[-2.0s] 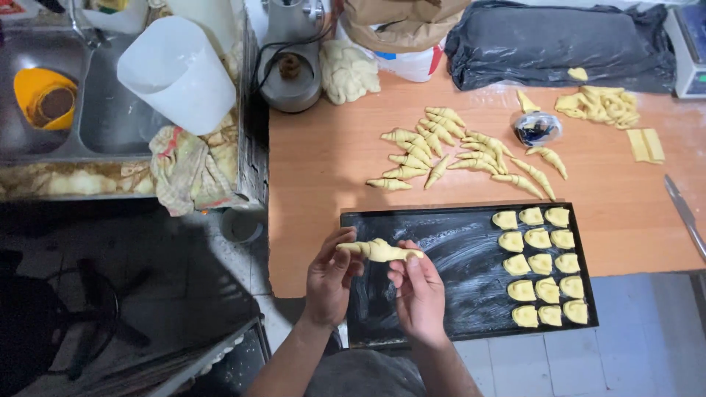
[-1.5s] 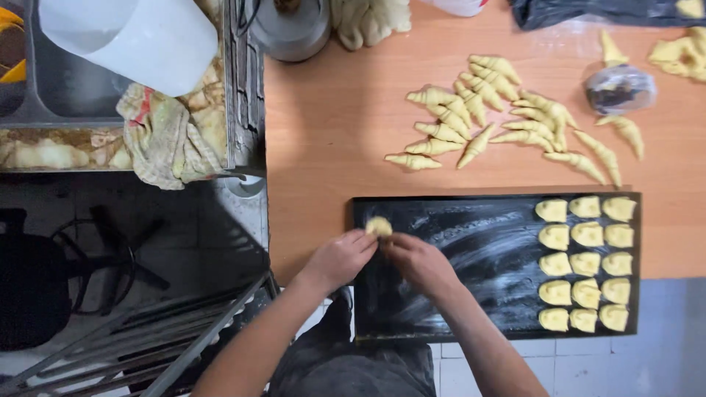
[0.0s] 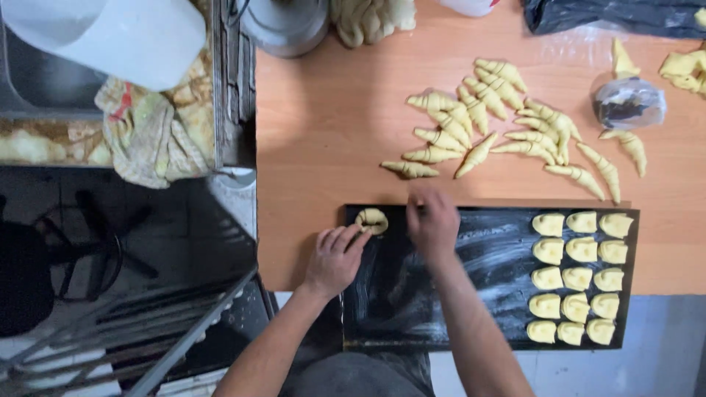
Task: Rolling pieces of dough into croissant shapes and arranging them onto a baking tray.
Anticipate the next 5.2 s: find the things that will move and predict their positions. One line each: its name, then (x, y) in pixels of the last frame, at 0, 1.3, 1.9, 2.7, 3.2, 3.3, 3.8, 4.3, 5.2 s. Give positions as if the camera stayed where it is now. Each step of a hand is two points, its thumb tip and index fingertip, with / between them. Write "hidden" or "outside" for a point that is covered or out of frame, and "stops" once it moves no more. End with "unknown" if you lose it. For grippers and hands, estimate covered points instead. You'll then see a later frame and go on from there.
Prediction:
rolled dough croissant: (410, 169) (370, 310) (371, 240) stops
rolled dough croissant: (432, 154) (432, 154) (432, 154) (417, 160) (390, 281) (397, 304) (389, 379) (372, 260) (375, 260)
left hand: (360, 251)/(367, 233) (356, 329)/(360, 322) (362, 255)/(364, 249) (358, 280)/(362, 269) (356, 295)/(352, 265) (360, 314)/(358, 278) (334, 346)/(345, 348) (365, 287)/(371, 276) (373, 288)/(375, 273)
right hand: (411, 201)/(413, 190) (385, 326)/(381, 319) (379, 260)/(376, 252) (424, 163)/(418, 146) (390, 297)/(392, 270) (401, 314)/(407, 279) (452, 356)/(420, 354) (388, 292)/(379, 280) (386, 283)/(384, 275)

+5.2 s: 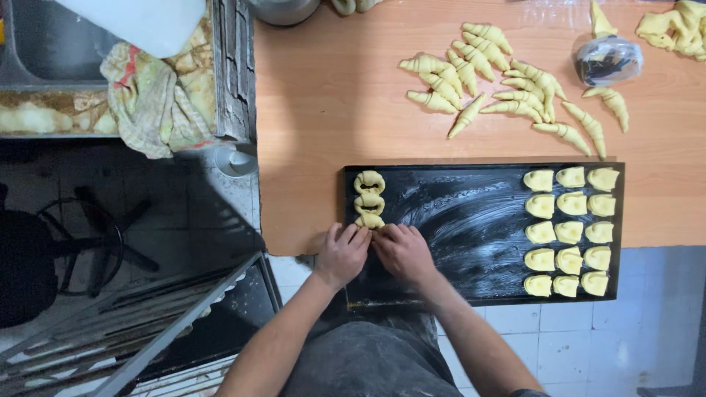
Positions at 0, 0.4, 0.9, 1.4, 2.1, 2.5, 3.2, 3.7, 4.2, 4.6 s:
rolled dough croissant: (467, 116) (460, 130) (393, 250) (402, 300) (412, 279) (394, 283) (371, 332) (374, 246) (375, 254) (368, 260)
left hand: (368, 248)/(370, 234) (349, 271)/(353, 256) (364, 254)/(368, 234) (382, 330)/(374, 284) (361, 295)/(362, 271) (359, 298)/(365, 269) (347, 311)/(353, 312) (368, 266)/(370, 264) (371, 276)/(372, 271) (358, 286)/(355, 264)
right hand: (380, 242)/(379, 235) (469, 131)/(465, 119) (393, 263)/(396, 233) (391, 297)/(401, 272) (440, 289)/(428, 272) (439, 294)/(421, 274) (413, 316)/(402, 319) (385, 273)/(376, 263) (382, 284)/(379, 273) (426, 177)/(432, 158)

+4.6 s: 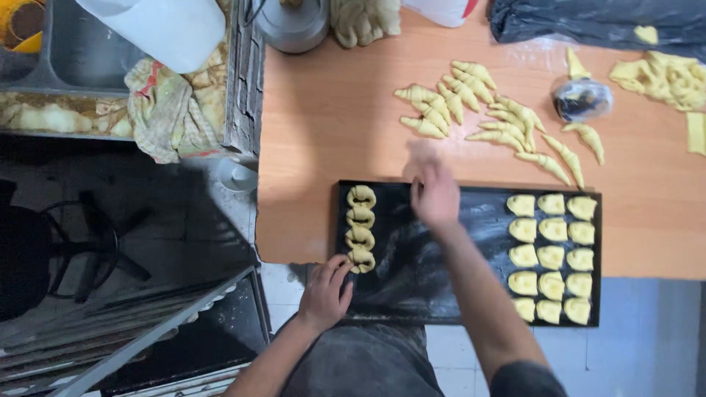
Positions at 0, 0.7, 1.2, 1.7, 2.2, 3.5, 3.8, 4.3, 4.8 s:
rolled dough croissant: (424, 127) (395, 265) (379, 330) (353, 272) (355, 261) (352, 266) stops
rolled dough croissant: (434, 116) (434, 116) (434, 116) (434, 116) (434, 116) (413, 116) (397, 175) (398, 277) (381, 289)
left hand: (350, 285)/(347, 263) (388, 291)/(385, 267) (340, 327)/(346, 314) (343, 293)/(350, 285) (348, 274)/(350, 268) (338, 270)/(336, 260) (358, 262)/(348, 239) (378, 318)/(377, 292) (366, 305)/(369, 307)
right hand: (416, 180)/(421, 163) (407, 251)/(396, 238) (429, 327)/(418, 304) (367, 298)/(359, 287) (359, 280)/(358, 274) (409, 123)/(419, 115) (389, 174)/(390, 167) (436, 302)/(426, 282) (408, 310)/(401, 303)

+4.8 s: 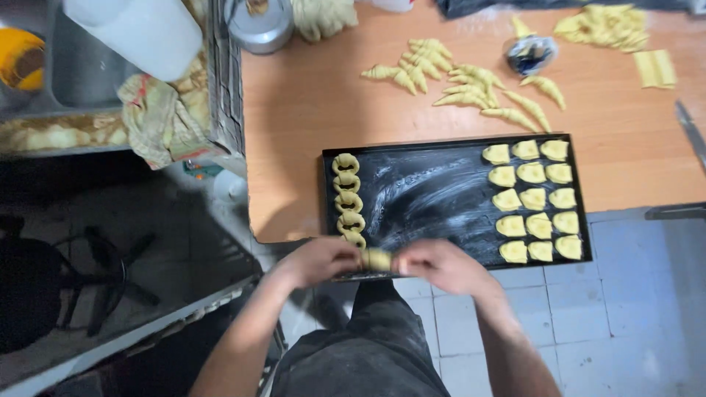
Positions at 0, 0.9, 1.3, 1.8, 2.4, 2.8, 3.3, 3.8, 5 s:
rolled dough croissant: (377, 260) (373, 173) (374, 180) (376, 179) (380, 189) stops
rolled dough croissant: (382, 73) (382, 73) (382, 73) (382, 73) (365, 66) (386, 162) (404, 219) (381, 277) (384, 205)
left hand: (358, 270)/(363, 272) (363, 185)/(366, 173) (366, 180)/(370, 172) (369, 182)/(373, 173) (357, 182)/(359, 166) (371, 172)/(369, 153) (378, 224)/(380, 207) (363, 259)/(366, 261) (383, 217)/(381, 206)
right hand: (401, 270)/(394, 266) (386, 180)/(378, 166) (382, 181)/(380, 174) (379, 178)/(379, 171) (367, 65)/(361, 50) (402, 147)/(388, 147) (442, 220)/(427, 206) (404, 275)/(399, 274) (399, 197)/(398, 189)

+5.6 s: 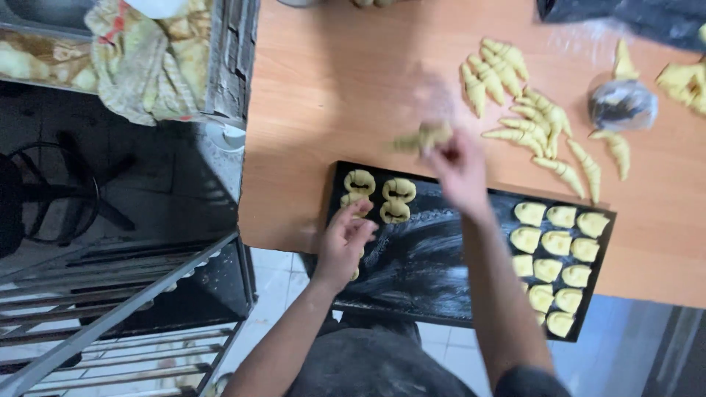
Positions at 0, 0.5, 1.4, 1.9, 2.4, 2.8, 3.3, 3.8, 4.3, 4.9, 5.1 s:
rolled dough croissant: (425, 139) (413, 259) (397, 236) (398, 232) stops
rolled dough croissant: (474, 90) (474, 90) (474, 90) (474, 90) (479, 75) (427, 196) (416, 285) (419, 295) (391, 251) (389, 240) (392, 236)
left hand: (369, 225)/(371, 207) (379, 272)/(379, 245) (387, 257)/(392, 249) (392, 251)/(391, 243) (384, 249)/(390, 239) (393, 251)/(389, 226) (380, 318)/(384, 297) (376, 313)/(385, 300) (378, 280)/(385, 272) (384, 261)/(385, 255) (383, 265)/(387, 249)
right hand: (425, 151)/(429, 145) (463, 285)/(445, 256) (399, 259)/(400, 250) (399, 259)/(399, 247) (473, 92)/(498, 68) (438, 215)/(429, 193) (456, 323)/(449, 297) (469, 334)/(457, 310) (402, 286)/(399, 274) (393, 268)/(392, 259) (398, 273)/(397, 256)

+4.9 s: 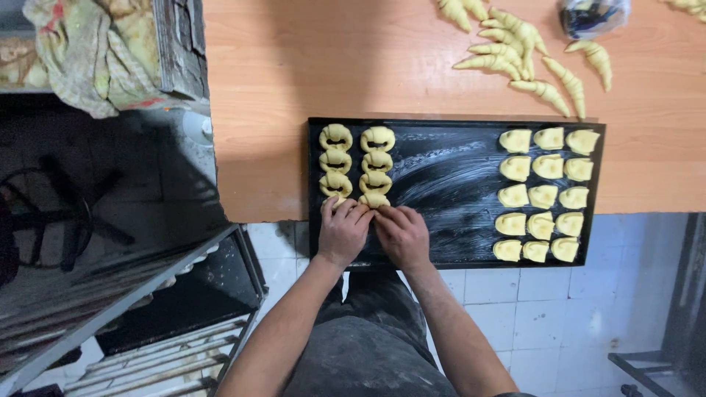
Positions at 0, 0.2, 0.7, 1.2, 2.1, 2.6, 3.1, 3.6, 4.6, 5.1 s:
rolled dough croissant: (453, 11) (453, 11) outside (396, 168) (384, 221) (383, 230) (382, 236) (383, 247) (429, 195) (429, 195)
rolled dough croissant: (544, 92) (544, 92) (544, 92) (544, 92) (544, 92) (544, 92) (544, 92) (544, 92) (477, 152) (444, 155)
left hand: (370, 217)/(371, 212) (370, 222)/(372, 206) (357, 209)/(360, 198) (386, 190)/(378, 165) (368, 243)/(377, 236) (371, 244)/(373, 237) (374, 247)/(370, 245) (373, 257)/(381, 246) (459, 173)/(453, 129) (422, 163)/(422, 158)
right hand: (380, 223)/(377, 212) (386, 226)/(381, 208) (446, 5)/outside (401, 176)/(402, 157) (397, 253)/(394, 245) (391, 252)/(382, 240) (386, 253)/(383, 243) (391, 263)/(383, 252) (484, 165)/(485, 146) (487, 160)/(481, 152)

